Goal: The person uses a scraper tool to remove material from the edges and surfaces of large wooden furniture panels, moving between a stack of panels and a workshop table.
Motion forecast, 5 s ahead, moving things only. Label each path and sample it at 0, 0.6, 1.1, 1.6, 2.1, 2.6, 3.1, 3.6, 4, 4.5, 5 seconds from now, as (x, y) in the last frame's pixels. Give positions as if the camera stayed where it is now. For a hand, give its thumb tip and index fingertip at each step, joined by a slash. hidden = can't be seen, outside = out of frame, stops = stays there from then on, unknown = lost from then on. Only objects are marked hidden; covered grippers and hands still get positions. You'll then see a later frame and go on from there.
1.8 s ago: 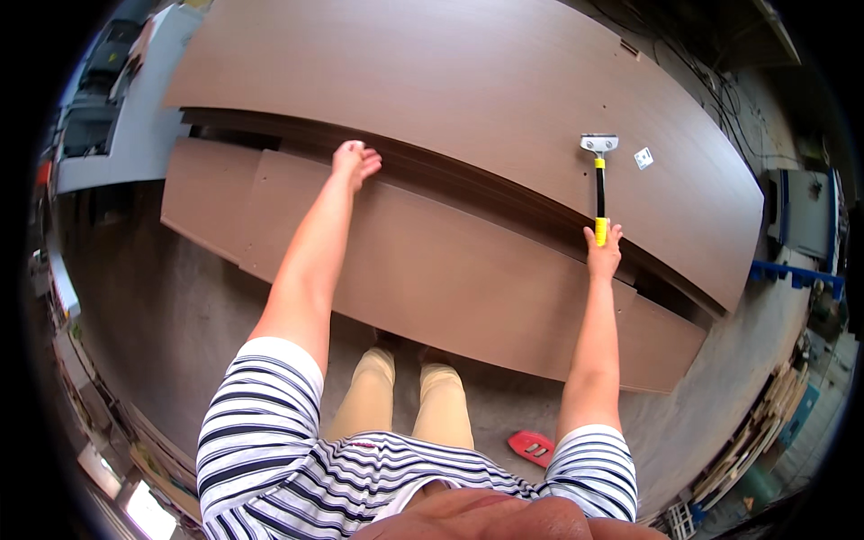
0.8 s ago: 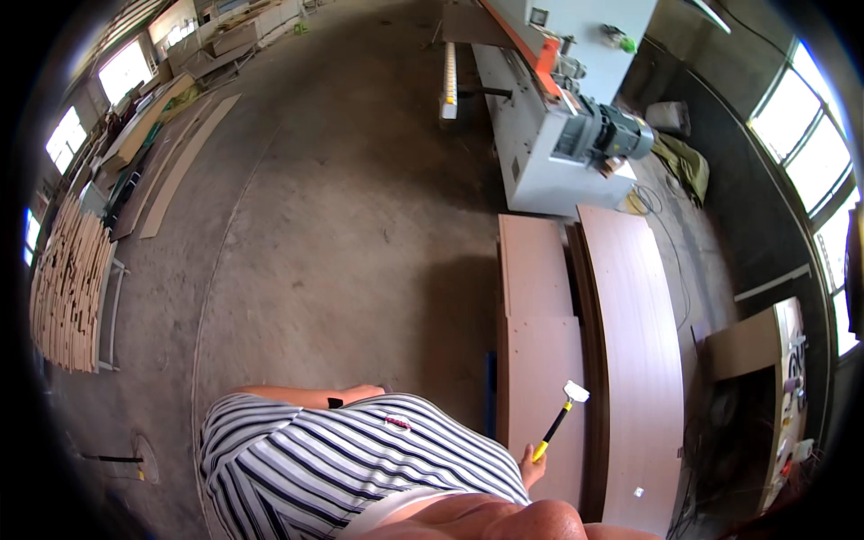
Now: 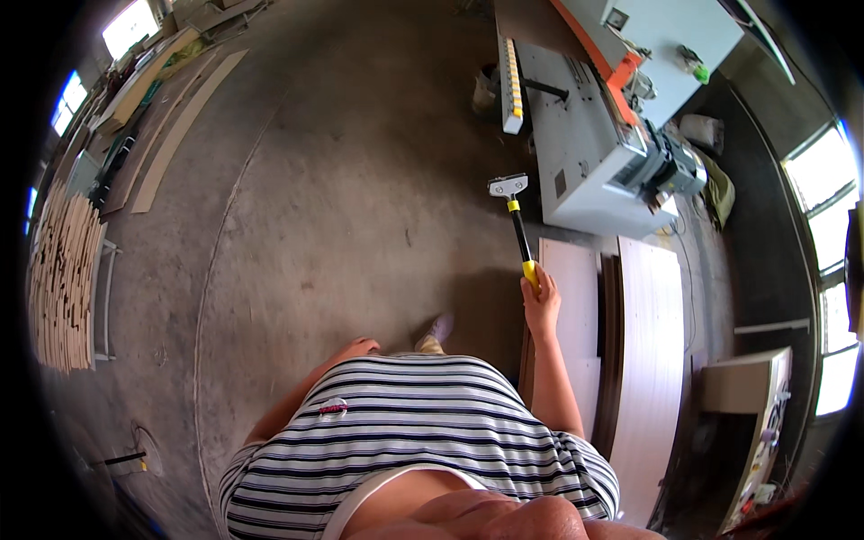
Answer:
yellow and black handled scraper: (520, 232) (525, 78) (520, 75) (519, 76) (520, 77) (520, 78) (518, 70) (512, 46) (507, 28) (502, 18) (650, 110)
wide brown wooden panel: (533, 24) (533, 24) (533, 24) (533, 24) (533, 24) (549, 76) (554, 84) (539, 65) (530, 55) (526, 48) (553, 48)
left hand: (375, 360)/(377, 351) (382, 264)/(381, 264) (374, 197)/(372, 200) (426, 163)/(428, 173) (490, 130)/(495, 146) (514, 150)/(513, 158) (517, 150)/(513, 163) (520, 148)/(517, 160) (522, 156)/(516, 172) (519, 143)/(521, 161) (515, 136)/(518, 158)
right hand: (526, 280)/(534, 264) (536, 100)/(541, 90) (535, 90)/(537, 83) (535, 89)/(536, 83) (533, 91)/(533, 86) (531, 90)/(531, 86) (530, 80)/(530, 78) (522, 52)/(523, 52) (516, 32)/(517, 34) (508, 23)/(509, 24) (628, 123)/(634, 137)

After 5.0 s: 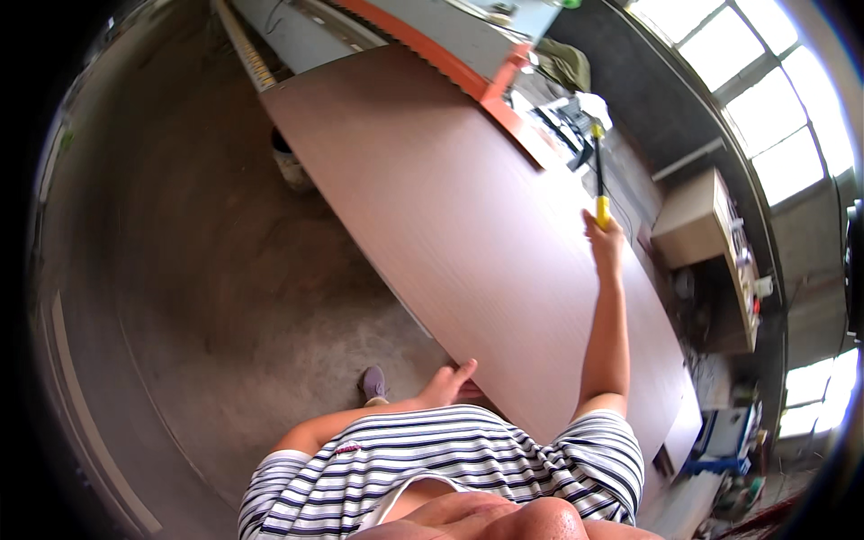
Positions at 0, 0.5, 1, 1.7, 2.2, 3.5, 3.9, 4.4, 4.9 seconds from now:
yellow and black handled scraper: (599, 167) (646, 268) (656, 298) (665, 360) (680, 392) (689, 386) (640, 424) (652, 421) (656, 412)
wide brown wooden panel: (493, 263) (616, 360) (616, 398) (609, 454) (648, 453) (678, 405) (657, 388) (661, 386) (658, 381)
left hand: (467, 359)/(480, 368) (446, 369)/(458, 365) (477, 405)/(487, 400) (456, 445)/(468, 430) (527, 464)/(531, 448) (609, 410)/(603, 413) (599, 377)/(587, 378) (612, 377)/(601, 380) (617, 376)/(608, 379)
right hand: (579, 211)/(588, 221) (641, 290)/(641, 296) (647, 317)/(646, 327) (655, 381)/(651, 385) (673, 411)/(669, 414) (678, 403)/(680, 405) (631, 437)/(635, 437) (640, 432)/(650, 432) (647, 424)/(653, 425)

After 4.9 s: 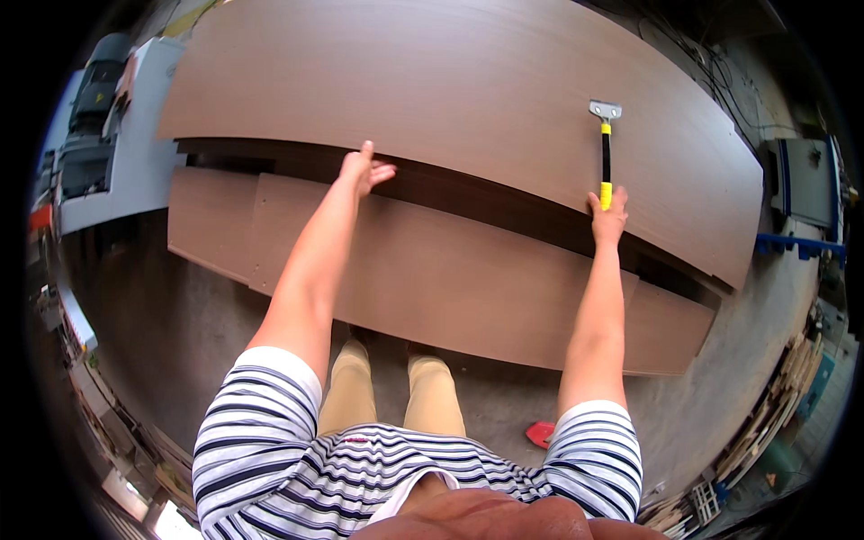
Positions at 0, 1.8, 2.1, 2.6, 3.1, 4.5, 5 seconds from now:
yellow and black handled scraper: (606, 158) (62, 293) (61, 275) (60, 280) (60, 284) (58, 290) (54, 278)
wide brown wooden panel: (473, 88) (312, 3) stops
left hand: (370, 146)/(377, 158) (207, 419)/(210, 415) (199, 401)/(206, 398) (161, 378)/(167, 376) (133, 352)/(141, 348) (82, 278)/(86, 271) (80, 268)/(86, 263)
right hand: (593, 197)/(620, 192) (71, 291)/(65, 282) (65, 270)/(61, 262) (59, 274)/(58, 267) (59, 282)/(58, 272) (57, 290)/(56, 280) (53, 276)/(52, 268)

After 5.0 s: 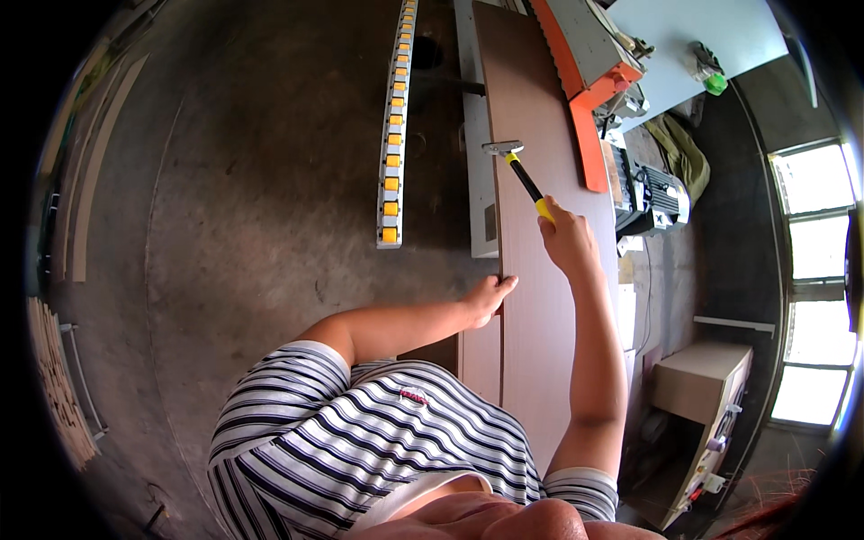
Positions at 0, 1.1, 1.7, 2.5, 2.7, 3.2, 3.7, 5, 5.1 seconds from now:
yellow and black handled scraper: (525, 180) (635, 165) (604, 428) (536, 520) (521, 533) outside (500, 527) (456, 530) (461, 520)
narrow brown wooden panel: (553, 250) (564, 300) (542, 403) (461, 479) (455, 495) (468, 513) (509, 421) stops
left hand: (516, 277)/(517, 288) (517, 341)/(519, 356) (494, 386)/(498, 391) (405, 442)/(421, 438) (403, 454)/(416, 448) (432, 470)/(438, 471) (433, 456)/(429, 463) (412, 473)/(414, 465) (396, 478)/(399, 466)
right hand: (545, 218)/(548, 198) (612, 214)/(621, 220) (582, 451)/(577, 459) (509, 533)/(500, 537) outside outside (483, 530)/(480, 534) (449, 523)/(450, 523) (440, 527)/(439, 530)

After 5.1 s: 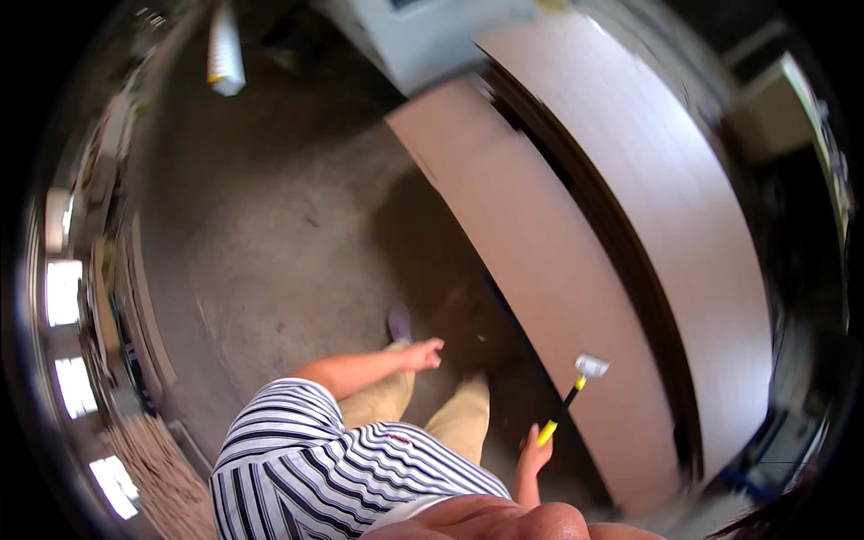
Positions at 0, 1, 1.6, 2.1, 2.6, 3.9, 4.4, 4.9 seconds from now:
yellow and black handled scraper: (564, 404) (344, 103) outside outside outside outside outside outside
narrow brown wooden panel: hidden outside outside outside outside outside (184, 2) outside
left hand: (437, 364)/(440, 349) (303, 317)/(311, 312) (301, 257)/(304, 256) (276, 228)/(280, 231) (272, 190)/(278, 192) (277, 119)/(288, 126) (300, 27)/(322, 38) (312, 31)/(323, 40)
right hand: (535, 427)/(536, 433) (367, 149)/(370, 123) (300, 4)/outside outside outside outside outside outside

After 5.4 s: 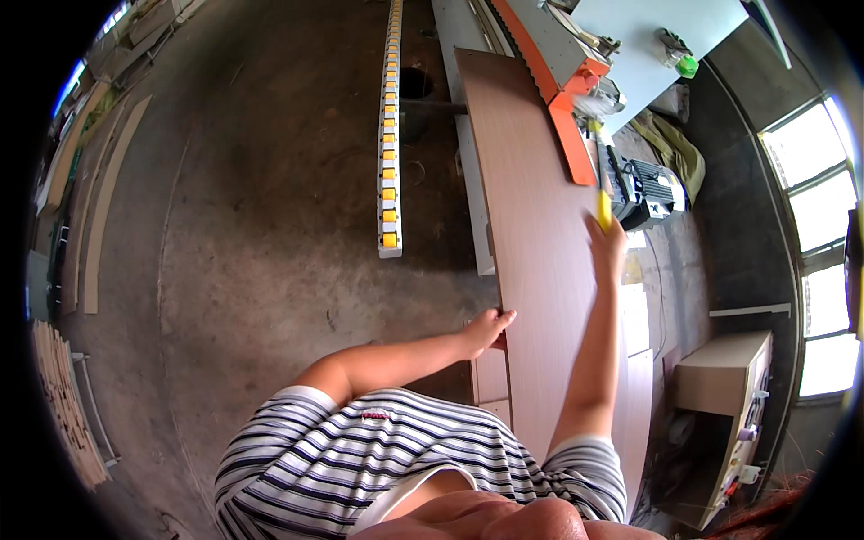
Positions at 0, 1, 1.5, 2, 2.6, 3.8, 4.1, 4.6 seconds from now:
yellow and black handled scraper: (601, 165) (621, 441) (580, 512) outside (536, 530) (514, 535) (511, 528) (454, 474)
narrow brown wooden panel: (553, 290) (541, 427) (499, 491) (505, 530) (525, 474) stops
left hand: (514, 312)/(508, 328) (477, 400)/(483, 409) (428, 431)/(443, 425) (451, 478)/(456, 475) (446, 472)/(443, 476) (450, 487)/(448, 482) (418, 514)/(415, 512) (342, 491)/(341, 485)
right hand: (588, 218)/(596, 219) (600, 462)/(593, 474) (555, 532)/(548, 536) outside outside outside outside (446, 500)/(451, 496)

